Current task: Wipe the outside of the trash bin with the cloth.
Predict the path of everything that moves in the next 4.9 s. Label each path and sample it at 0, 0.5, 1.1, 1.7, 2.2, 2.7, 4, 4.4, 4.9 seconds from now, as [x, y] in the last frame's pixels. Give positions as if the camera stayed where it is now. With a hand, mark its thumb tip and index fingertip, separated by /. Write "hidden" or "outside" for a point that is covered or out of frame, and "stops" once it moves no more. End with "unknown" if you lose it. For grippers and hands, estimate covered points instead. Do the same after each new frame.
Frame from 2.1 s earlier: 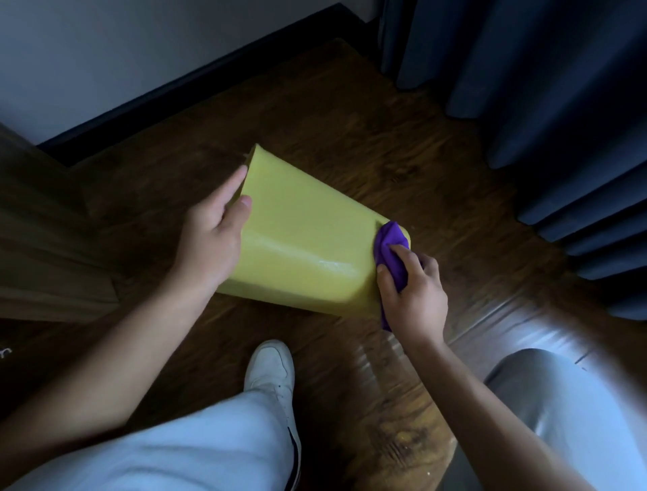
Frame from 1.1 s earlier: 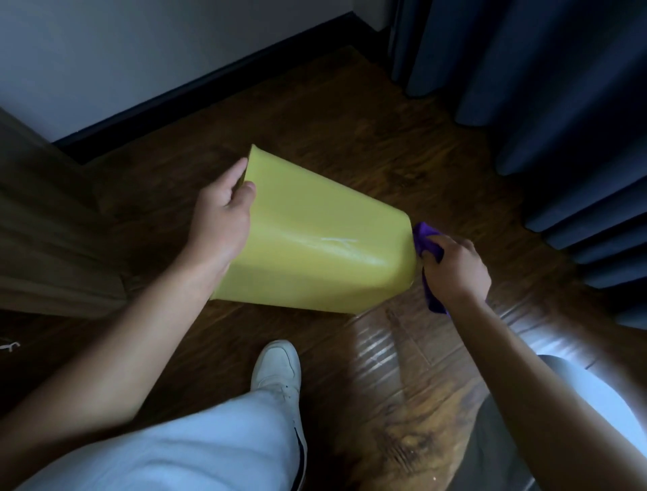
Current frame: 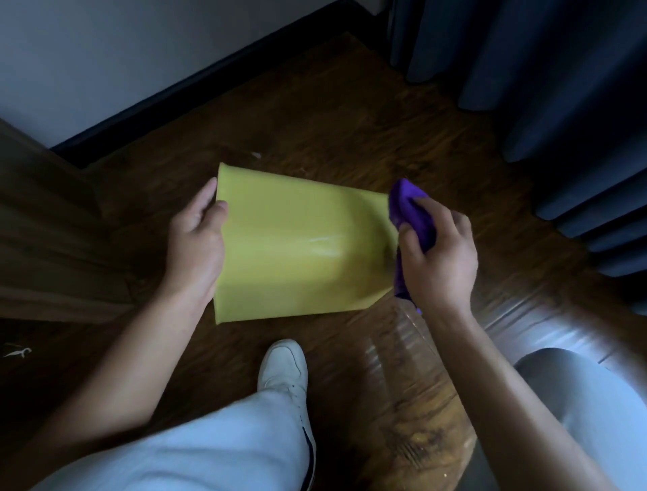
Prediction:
yellow plastic trash bin: [300, 246] [327, 224] [303, 249] [310, 245] [307, 265] [348, 228] [337, 223] [320, 237] [329, 232]
purple cloth: [409, 225] [275, 220] [410, 224] [396, 213] [308, 190] [321, 266] [321, 249] [414, 257] [423, 212]
left hand: [222, 206]/[217, 182] [223, 206]/[219, 180] [222, 203]/[215, 179] [244, 218]/[241, 182] [269, 251]/[281, 203] [271, 224]/[294, 198] [265, 201]/[261, 172] [249, 196]/[246, 171] [280, 189]/[278, 158]
right hand: [409, 224]/[424, 197] [254, 233]/[261, 206] [400, 231]/[409, 220] [395, 209]/[399, 191] [308, 178]/[308, 158] [313, 283]/[316, 248] [317, 274]/[318, 237] [406, 266]/[422, 236] [429, 181]/[440, 144]

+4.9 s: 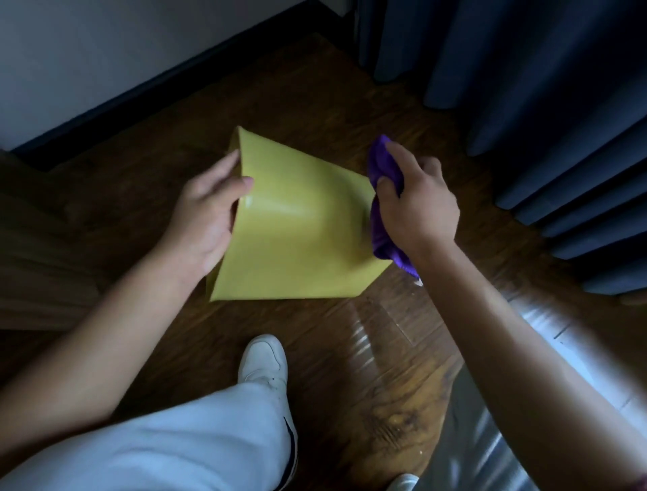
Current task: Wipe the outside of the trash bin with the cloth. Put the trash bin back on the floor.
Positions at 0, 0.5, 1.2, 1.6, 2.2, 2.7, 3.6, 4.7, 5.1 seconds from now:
yellow plastic trash bin: [298, 225] [310, 226] [318, 222] [323, 217] [242, 184] [178, 182] [162, 163] stops
purple cloth: [385, 202] [364, 204] [384, 202] [402, 190] [344, 168] [275, 176] [262, 151] [211, 22] hidden
left hand: [247, 185]/[245, 155] [299, 195]/[297, 151] [236, 211]/[234, 187] [235, 219]/[231, 189] [142, 185]/[126, 152] [78, 205]/[56, 175] [82, 200]/[45, 181] [158, 35]/[200, 46] unknown
right hand: [388, 173]/[397, 139] [314, 134]/[326, 123] [344, 143]/[344, 114] [356, 125]/[362, 101] [300, 116]/[303, 96] [237, 135]/[233, 108] [230, 110]/[242, 68] outside unknown

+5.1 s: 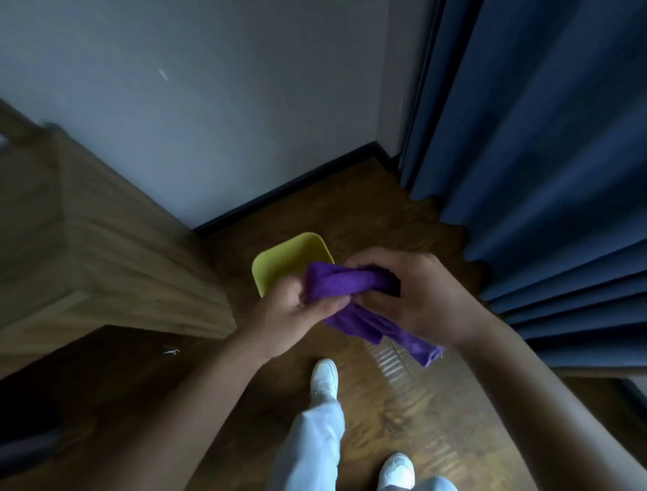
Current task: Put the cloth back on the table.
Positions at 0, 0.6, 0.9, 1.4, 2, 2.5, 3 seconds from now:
purple cloth: [364, 304] hidden hidden hidden outside outside [3, 265]

